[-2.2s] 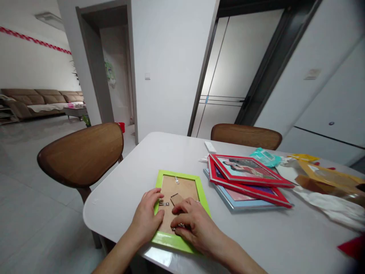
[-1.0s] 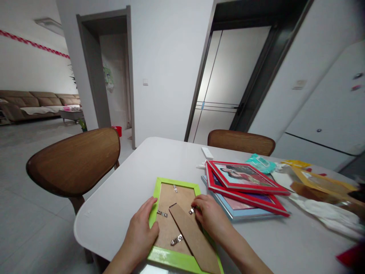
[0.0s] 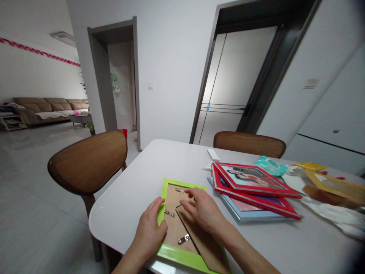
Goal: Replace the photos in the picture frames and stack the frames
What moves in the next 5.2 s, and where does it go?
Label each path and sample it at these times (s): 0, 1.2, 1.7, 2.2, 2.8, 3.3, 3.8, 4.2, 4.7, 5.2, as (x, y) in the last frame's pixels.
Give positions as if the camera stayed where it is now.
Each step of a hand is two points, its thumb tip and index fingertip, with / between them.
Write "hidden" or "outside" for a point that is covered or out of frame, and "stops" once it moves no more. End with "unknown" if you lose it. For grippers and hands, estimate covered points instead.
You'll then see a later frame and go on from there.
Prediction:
lime green picture frame: (187, 221) (193, 229) (194, 230) (199, 231) (201, 230) (199, 230) stops
brown backing board of the green frame: (185, 218) (192, 222) (193, 224) (150, 209) (130, 215) (127, 216) stops
photo of a woman in a yellow dress with paper insert: hidden hidden hidden (197, 227) (198, 225) (170, 207) (161, 223) (169, 222) (189, 225) (206, 228)
left hand: (160, 223)/(165, 200) (168, 226)/(171, 212) (172, 228)/(179, 223) (142, 200)/(143, 192) (143, 209)/(141, 193) (160, 217)/(162, 191) (141, 231)/(135, 209) (154, 232)/(159, 223) unknown
right hand: (183, 203)/(183, 195) (200, 231)/(194, 222) (203, 231)/(198, 223) (199, 208)/(200, 201) (222, 213)/(221, 197) (217, 217)/(218, 199) (219, 223)/(219, 210) (199, 217)/(193, 212) unknown

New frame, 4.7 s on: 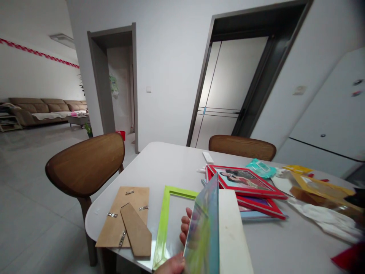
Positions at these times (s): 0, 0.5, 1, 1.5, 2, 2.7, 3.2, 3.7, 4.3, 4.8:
lime green picture frame: (184, 227) (184, 227) (184, 227) (184, 227) (184, 227) (188, 221) (187, 223) (188, 224) (188, 225) (186, 222)
brown backing board of the green frame: (126, 216) (126, 216) (126, 216) (126, 216) (127, 214) (188, 220) (186, 221) stops
photo of a woman in a yellow dress with paper insert: (180, 224) (197, 226) (190, 227) (190, 227) (188, 226) hidden hidden hidden hidden hidden

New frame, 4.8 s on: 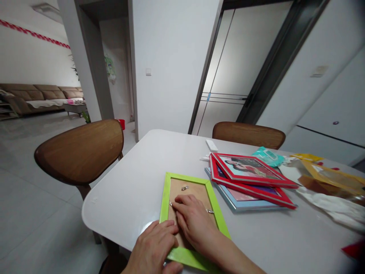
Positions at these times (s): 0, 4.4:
lime green picture frame: (190, 215) outside
right hand: (177, 211)/(169, 210) outside/(347, 263)

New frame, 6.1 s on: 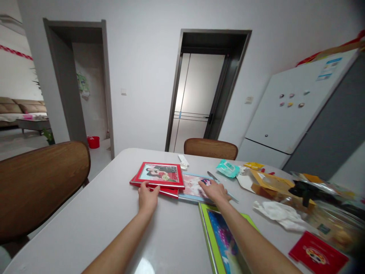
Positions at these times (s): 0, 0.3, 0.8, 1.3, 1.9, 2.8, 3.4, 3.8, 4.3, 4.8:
red picture frame for the couple portrait: (160, 174) (156, 173) (128, 178) (130, 206) outside outside outside outside outside outside
wedding photo of a couple in red dress and dark suit: (160, 173) (156, 172) (128, 177) (132, 203) (172, 273) hidden hidden hidden hidden hidden
red picture frame with purple photo: (157, 187) (154, 186) (112, 172) (115, 179) stops
light blue picture frame: (195, 187) (186, 186) (156, 187) (147, 190) stops
left hand: (158, 184)/(151, 179) (164, 191)/(161, 180) (135, 188)/(135, 182) (119, 216)/(124, 213) outside outside/(107, 235) outside/(109, 242) stops
right hand: (203, 181)/(213, 182) (194, 187)/(198, 185) (163, 183)/(165, 182) (147, 192)/(148, 190) (193, 259)/(184, 210) outside/(153, 267) (162, 250)/(156, 249) (116, 258)/(116, 265) (139, 226)/(139, 226) outside

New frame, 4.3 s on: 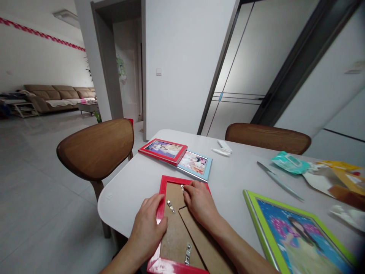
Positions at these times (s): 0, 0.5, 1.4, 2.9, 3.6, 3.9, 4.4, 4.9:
red picture frame for the couple portrait: (184, 223) (186, 224) (190, 227) (207, 226) stops
brown backing board of the red frame: (183, 221) (183, 221) (189, 217) (131, 210) stops
wedding photo of a couple in red dress and dark suit: hidden hidden hidden (166, 212) (174, 218) (184, 203) (211, 221) (206, 223)
left hand: (162, 215)/(166, 195) (161, 215)/(165, 195) (175, 207)/(176, 201) (147, 221)/(141, 198) (164, 256)/(178, 223) (177, 237)/(188, 209) (181, 223)/(171, 197) (196, 253)/(200, 243)
right hand: (186, 190)/(183, 191) (194, 247)/(181, 237) (200, 225)/(191, 210) (232, 214)/(228, 198) (189, 207)/(189, 193) (199, 192)/(189, 184) (224, 205)/(218, 193) (220, 206)/(210, 202)

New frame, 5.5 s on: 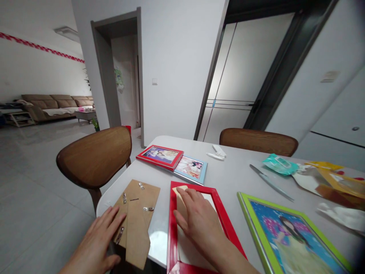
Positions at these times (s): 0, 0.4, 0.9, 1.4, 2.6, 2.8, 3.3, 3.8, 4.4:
brown backing board of the red frame: (131, 214) (139, 210) (191, 220) (203, 226) stops
left hand: (113, 249)/(126, 214) (120, 236)/(125, 221) (176, 260)/(183, 247) (186, 269)/(186, 239) outside/(192, 263) outside/(191, 265) outside/(189, 266) outside/(189, 267) outside/(186, 266)
right hand: (182, 208)/(179, 189) (207, 215)/(208, 207) (218, 215)/(204, 202) (220, 250)/(218, 217) (215, 253)/(204, 239) (221, 267)/(207, 264) (217, 260)/(202, 262) (215, 260)/(207, 266) (225, 229)/(215, 225)

